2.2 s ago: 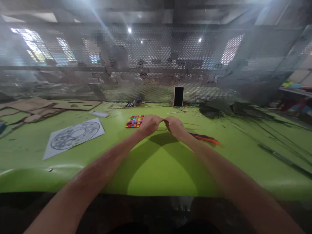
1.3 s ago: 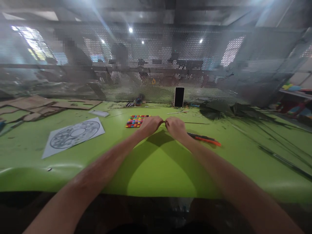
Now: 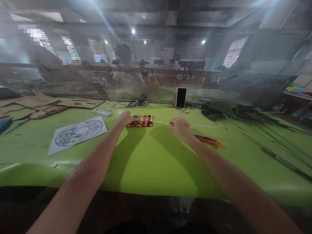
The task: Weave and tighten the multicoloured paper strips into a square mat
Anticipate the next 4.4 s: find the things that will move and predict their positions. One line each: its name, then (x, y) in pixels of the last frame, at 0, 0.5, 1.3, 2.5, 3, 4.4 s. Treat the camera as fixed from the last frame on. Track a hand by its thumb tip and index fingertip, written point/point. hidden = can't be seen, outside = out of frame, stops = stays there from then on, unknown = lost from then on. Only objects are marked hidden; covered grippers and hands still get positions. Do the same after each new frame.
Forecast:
multicoloured woven paper mat: (141, 121) (144, 116) (144, 112) (141, 108) stops
long thin weaving strip: (175, 125) (176, 124) (182, 124) (176, 124) stops
left hand: (139, 121)/(131, 115) (141, 113)/(142, 111) (141, 111)/(140, 108) (136, 103)/(138, 104) (139, 105)/(138, 105) (141, 105)/(139, 103)
right hand: (172, 123)/(171, 126) (174, 122)/(173, 124) (171, 121)/(167, 119) stops

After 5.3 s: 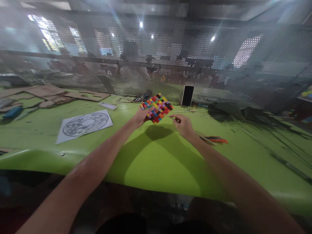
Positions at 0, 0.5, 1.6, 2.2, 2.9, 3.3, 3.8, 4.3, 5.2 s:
multicoloured woven paper mat: (157, 108) (161, 110) (147, 103) (152, 106) (155, 108) (157, 108) (156, 108) (161, 110) (153, 108)
long thin weaving strip: (179, 121) (178, 119) (178, 120) (177, 120) (176, 121) (176, 120) (176, 121) (176, 119) (173, 121)
left hand: (155, 107)/(154, 106) (162, 113)/(160, 110) (147, 105)/(144, 99) (152, 108)/(149, 104) (155, 110)/(153, 106) (157, 110)/(155, 106) (151, 105)/(150, 106) (156, 107)/(154, 107) (149, 103)/(146, 105)

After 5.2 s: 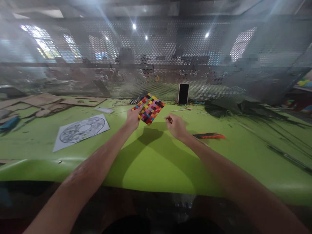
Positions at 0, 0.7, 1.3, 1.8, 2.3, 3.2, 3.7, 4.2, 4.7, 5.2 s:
multicoloured woven paper mat: (149, 109) (153, 108) (158, 110) (152, 117) (152, 117) (152, 116) (153, 117) (152, 117) (153, 116) (149, 112)
long thin weaving strip: (169, 120) (172, 119) (172, 118) (169, 121) (168, 121) (168, 119) (168, 118) (167, 119) (166, 119) (169, 113)
left hand: (145, 104)/(141, 106) (149, 107)/(147, 107) (153, 110)/(152, 110) (147, 107)/(149, 112) (147, 107)/(149, 113) (146, 106)/(146, 114) (146, 107)/(147, 115) (147, 107)/(144, 115) (145, 106)/(143, 114) (145, 104)/(146, 107)
right hand: (167, 120)/(165, 121) (170, 119)/(168, 120) (169, 119)/(168, 119) (166, 121)/(162, 120) (166, 121)/(161, 119) (167, 120)/(162, 118) (168, 119)/(163, 117) (168, 121)/(163, 120) (167, 120)/(163, 119) (174, 115)/(173, 114)

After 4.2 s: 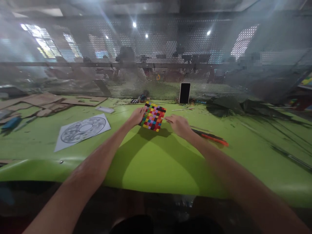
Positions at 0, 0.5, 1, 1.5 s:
left hand: (148, 107)/(145, 115) (146, 106)/(144, 114) (146, 105)/(147, 107) (146, 111)/(146, 112)
right hand: (169, 121)/(164, 120) (168, 120)/(164, 119) (176, 115)/(174, 114) (178, 115)/(177, 115)

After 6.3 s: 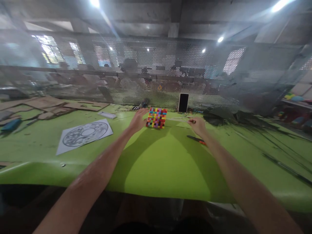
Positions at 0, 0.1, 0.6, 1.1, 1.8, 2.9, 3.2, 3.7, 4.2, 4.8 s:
multicoloured woven paper mat: (156, 118) (156, 118) (151, 115) (148, 118) (147, 124) (151, 117) (151, 119) (150, 119) (150, 118) (146, 122)
long thin weaving strip: (179, 121) (178, 121) (175, 119) (172, 120) (170, 124) (173, 121) (174, 121) (172, 123) (172, 122) (168, 122)
left hand: (147, 119)/(151, 111) (154, 123)/(155, 113) (153, 127)/(159, 115) (154, 120)/(158, 118) (153, 124)/(154, 127) (150, 120)/(142, 107) (154, 120)/(151, 117) (153, 118)/(149, 116) (152, 117)/(147, 112) (150, 114)/(149, 110)
right hand: (188, 121)/(188, 123) (187, 121)/(187, 123) (184, 121)/(183, 122) (181, 121)/(180, 123) (179, 123)/(178, 126) (183, 123)/(183, 123) (183, 123)/(182, 124) (181, 124)/(179, 125) (181, 124)/(179, 125) (178, 123)/(176, 123)

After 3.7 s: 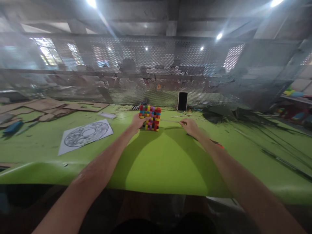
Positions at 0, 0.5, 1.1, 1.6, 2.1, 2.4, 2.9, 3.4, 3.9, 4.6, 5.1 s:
multicoloured woven paper mat: (150, 118) (149, 118) (145, 121) (148, 115) (150, 118) (150, 120) (152, 123) (154, 124) (154, 127) stops
left hand: (152, 118)/(149, 116) (151, 116)/(146, 111) (149, 113)/(148, 109) (148, 113)/(149, 115) (153, 118)/(154, 117) (153, 121)/(154, 122) (154, 124)/(156, 125) (156, 129)/(158, 128) (156, 132)/(158, 131) (156, 132)/(158, 132) (156, 125)/(157, 125)

